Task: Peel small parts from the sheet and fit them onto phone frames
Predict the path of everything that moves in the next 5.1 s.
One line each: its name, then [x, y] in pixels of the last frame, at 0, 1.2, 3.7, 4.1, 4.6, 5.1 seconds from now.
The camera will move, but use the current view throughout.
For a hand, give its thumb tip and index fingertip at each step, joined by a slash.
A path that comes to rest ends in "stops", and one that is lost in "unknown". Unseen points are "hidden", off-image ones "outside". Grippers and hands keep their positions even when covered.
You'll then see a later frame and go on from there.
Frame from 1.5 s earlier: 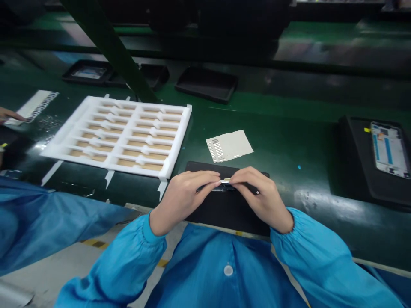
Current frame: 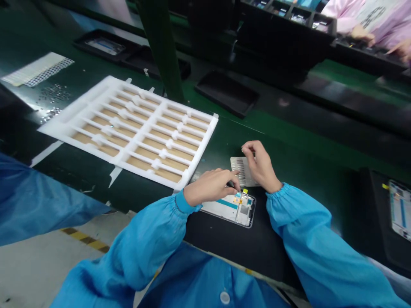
phone frame with blue strips: [228, 206] [228, 210] outside outside outside outside
phone frame with blue strips: [401, 210] [401, 210] [401, 210] [401, 210] [409, 207] [273, 203]
cream sheet of small parts: [245, 171] [255, 168] stops
left hand: [236, 191]/[240, 193] [233, 221]/[249, 220] [244, 203]/[246, 192] [208, 204]/[209, 193] [280, 233]/[286, 226] [284, 203]/[274, 187]
right hand: [246, 148]/[243, 151] [279, 235]/[272, 232] outside [335, 204]/[336, 190] [407, 212]/outside [351, 225]/[367, 211]

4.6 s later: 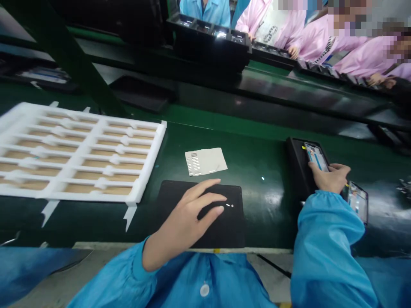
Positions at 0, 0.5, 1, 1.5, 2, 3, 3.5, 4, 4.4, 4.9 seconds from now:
phone frame with blue strips: [317, 160] [224, 187] [205, 194] [204, 196] [202, 191] [192, 214] [191, 218] [190, 220] [190, 219] [197, 218]
black plastic tray: [310, 167] [310, 167] [280, 122] [173, 118] stops
left hand: [219, 208]/[226, 201] [218, 182]/[215, 173] [209, 186]/[212, 182] [208, 191]/[208, 187] [200, 189]/[198, 188] [190, 217]/[193, 211] [187, 219]/[193, 215] [188, 220]/[195, 216] stops
right hand: [313, 164]/[336, 168] [270, 183]/[280, 170] [274, 143]/[277, 141] [223, 142]/[222, 143] [231, 207]/[229, 207] [209, 214]/[202, 213] [205, 218]/[198, 220] [207, 223]/[197, 230] [209, 226]/[197, 228] [209, 220]/[203, 214]

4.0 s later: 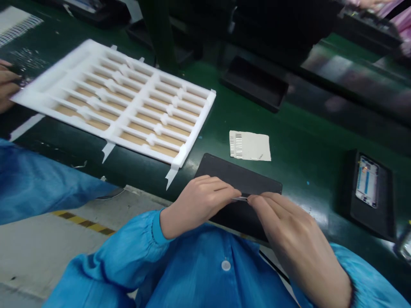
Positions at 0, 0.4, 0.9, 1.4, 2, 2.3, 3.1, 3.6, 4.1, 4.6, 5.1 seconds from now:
phone frame with blue strips: [240, 198] [239, 197] [244, 199] [241, 199] [246, 197] [237, 193] [241, 191] [242, 192] [243, 191] [250, 195] [250, 191]
left hand: [236, 198]/[240, 196] [236, 198]/[241, 195] [235, 201]/[246, 197] [235, 200]/[244, 198] [238, 199]/[252, 193] [247, 200]/[261, 192] [258, 200]/[266, 186] [262, 201]/[268, 186] [261, 199]/[266, 187] [263, 200]/[269, 199] [256, 197]/[260, 196]
right hand: [268, 209]/[249, 211] [268, 212]/[247, 209] [256, 204]/[253, 198] [254, 209]/[248, 201] [284, 158]/[280, 155] [263, 156]/[260, 157] [283, 177]/[295, 175] [280, 192]/[282, 185] [289, 187]/[286, 179] [261, 204]/[269, 191] [270, 198]/[276, 200]

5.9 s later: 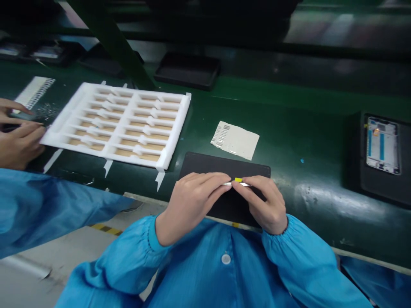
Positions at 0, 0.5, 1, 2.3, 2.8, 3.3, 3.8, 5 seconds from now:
phone frame with blue strips: [229, 184] [226, 184] [161, 150] [80, 129] stops
phone frame with blue strips: [383, 146] [383, 146] hidden [370, 137] [380, 136] [326, 146] [252, 159] [219, 183]
left hand: [227, 188]/[230, 182] [218, 190]/[229, 184] [136, 205]/[103, 195] [173, 194]/[179, 186] [220, 201]/[228, 194] [229, 199]/[238, 194] [257, 162]/[246, 138] [220, 172]/[224, 174]
right hand: [246, 189]/[234, 184] [243, 189]/[246, 172] [176, 164]/[186, 165] [339, 139]/[381, 131] [356, 142]/[396, 143] unknown

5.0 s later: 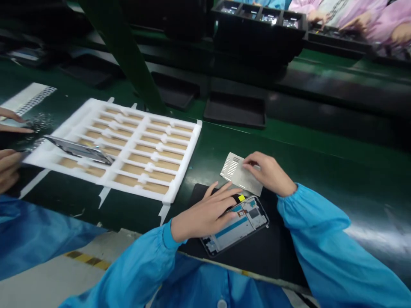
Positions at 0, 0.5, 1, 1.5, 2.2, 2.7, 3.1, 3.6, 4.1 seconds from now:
phone frame with blue strips: [234, 226] [226, 223] [227, 224] [250, 231] [258, 231] [252, 228] [224, 203] [223, 205] [222, 206]
cream sheet of small parts: [242, 174] [244, 171] [245, 175] [248, 176] [248, 176] [248, 176] [249, 175] [243, 164] [235, 164]
left hand: [237, 214]/[239, 215] [232, 211]/[223, 211] [234, 212]/[228, 213] [246, 233]/[252, 223] [248, 234]/[256, 232] [242, 239]/[258, 232] [234, 194]/[238, 190] [232, 193]/[237, 191] [230, 193]/[236, 191]
right hand: [246, 161]/[244, 163] [243, 184]/[242, 187] [267, 179]/[268, 180] [266, 236]/[260, 217] [272, 236]/[269, 239] [272, 237]/[263, 233] [259, 187]/[268, 187] [255, 168]/[260, 157] [249, 173]/[240, 152]

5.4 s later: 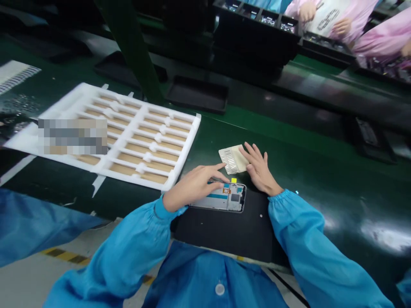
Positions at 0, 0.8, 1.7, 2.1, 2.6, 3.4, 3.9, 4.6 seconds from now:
phone frame with blue strips: [217, 196] [221, 206] [219, 212] [225, 210] [237, 216] [239, 222] [239, 223] [240, 219]
left hand: [224, 184]/[231, 181] [213, 208]/[230, 200] [216, 216]/[230, 206] [219, 199]/[225, 194] [230, 203]/[232, 195] [228, 210]/[232, 197] [227, 210]/[235, 197] [234, 213]/[233, 195]
right hand: [242, 165]/[238, 150] [227, 153]/[224, 156] [239, 148]/[238, 151] [265, 163]/[263, 167] [259, 196]/[251, 199] [257, 197]/[251, 200] [256, 197]/[250, 201] [263, 202]/[256, 205]

